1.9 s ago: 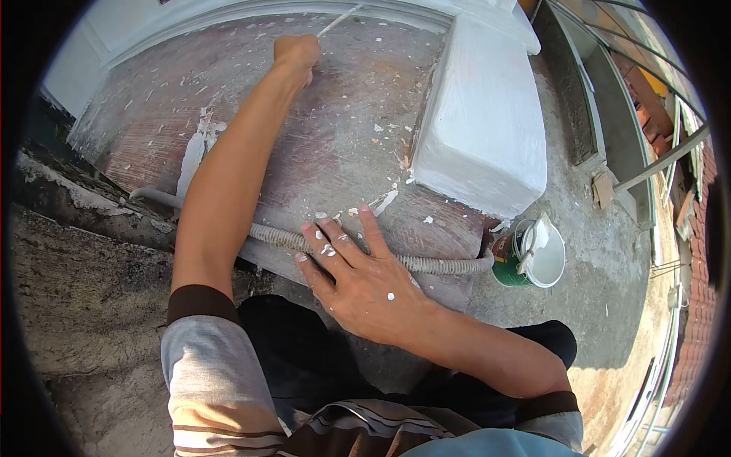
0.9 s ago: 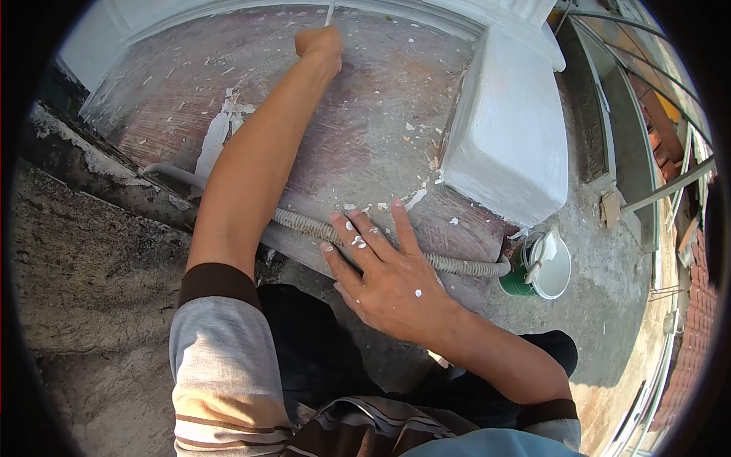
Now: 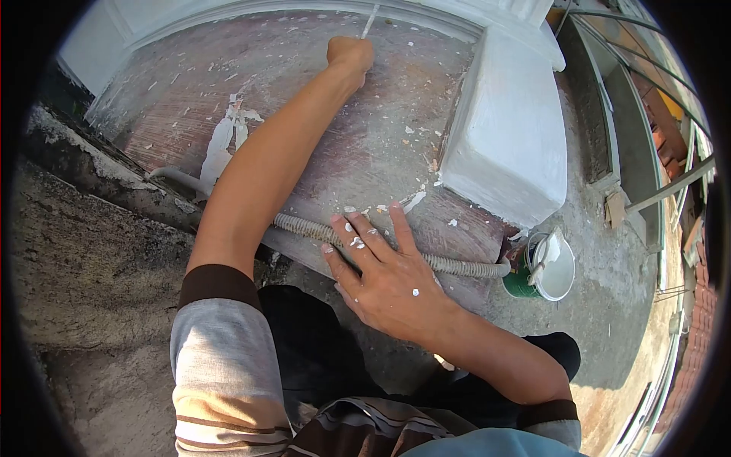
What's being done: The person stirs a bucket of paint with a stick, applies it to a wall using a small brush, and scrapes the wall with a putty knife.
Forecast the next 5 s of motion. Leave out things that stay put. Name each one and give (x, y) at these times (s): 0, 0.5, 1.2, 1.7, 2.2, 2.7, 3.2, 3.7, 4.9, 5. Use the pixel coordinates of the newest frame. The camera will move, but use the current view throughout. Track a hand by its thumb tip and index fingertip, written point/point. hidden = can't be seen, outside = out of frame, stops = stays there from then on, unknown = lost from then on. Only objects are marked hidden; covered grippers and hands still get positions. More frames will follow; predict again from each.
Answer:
thin long-handled wooden paintbrush: (369, 25) (578, 87) (575, 293) (572, 287) (578, 285) (578, 291) (626, 251) (297, 21) (247, 17) (249, 16)
left hand: (362, 48)/(366, 51) (540, 101)/(540, 85) (568, 286)/(567, 281) (566, 281)/(564, 273) (572, 280)/(569, 280) (568, 286)/(569, 290) (606, 262)/(598, 260) (281, 54)/(290, 49) (250, 28)/(246, 32) (253, 29)/(247, 32)
right hand: (350, 284)/(337, 249) (353, 288)/(351, 253) (352, 283)/(341, 246) (355, 294)/(341, 257) (352, 292)/(336, 257) (345, 293)/(330, 259) (342, 287)/(325, 254) (365, 292)/(348, 255) (340, 284)/(329, 244) (343, 290)/(332, 263)

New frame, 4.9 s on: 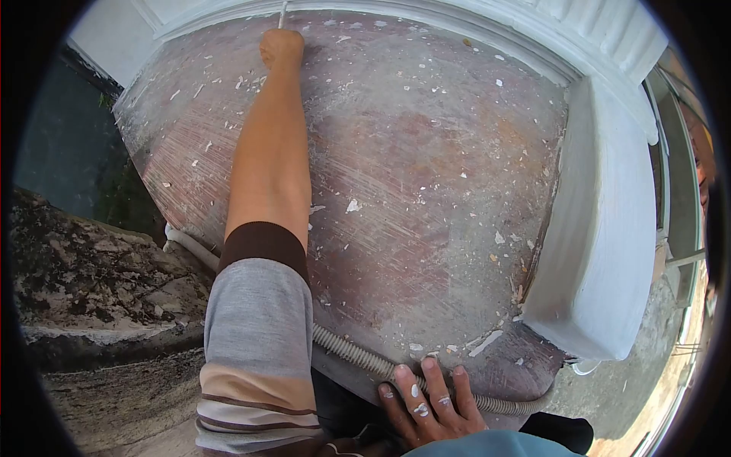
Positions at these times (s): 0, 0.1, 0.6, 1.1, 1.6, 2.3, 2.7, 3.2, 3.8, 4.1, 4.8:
thin long-handled wooden paintbrush: (282, 19) (285, 18) (298, 19) (320, 19) (323, 23) (338, 18) (376, 28) (427, 48) (490, 76) (510, 85) (423, 43)
left hand: (287, 35)/(282, 39) (290, 35)/(284, 38) (301, 37)/(294, 40) (328, 41)/(319, 43) (334, 44)/(324, 46) (347, 44)/(339, 45) (380, 60)/(372, 58) (421, 92)/(412, 84) (458, 120)/(454, 113) (464, 123)/(461, 115) (373, 71)/(371, 64)
right hand: (395, 424)/(389, 386) (397, 426)/(387, 394) (393, 430)/(388, 387) (406, 424)/(393, 395) stops

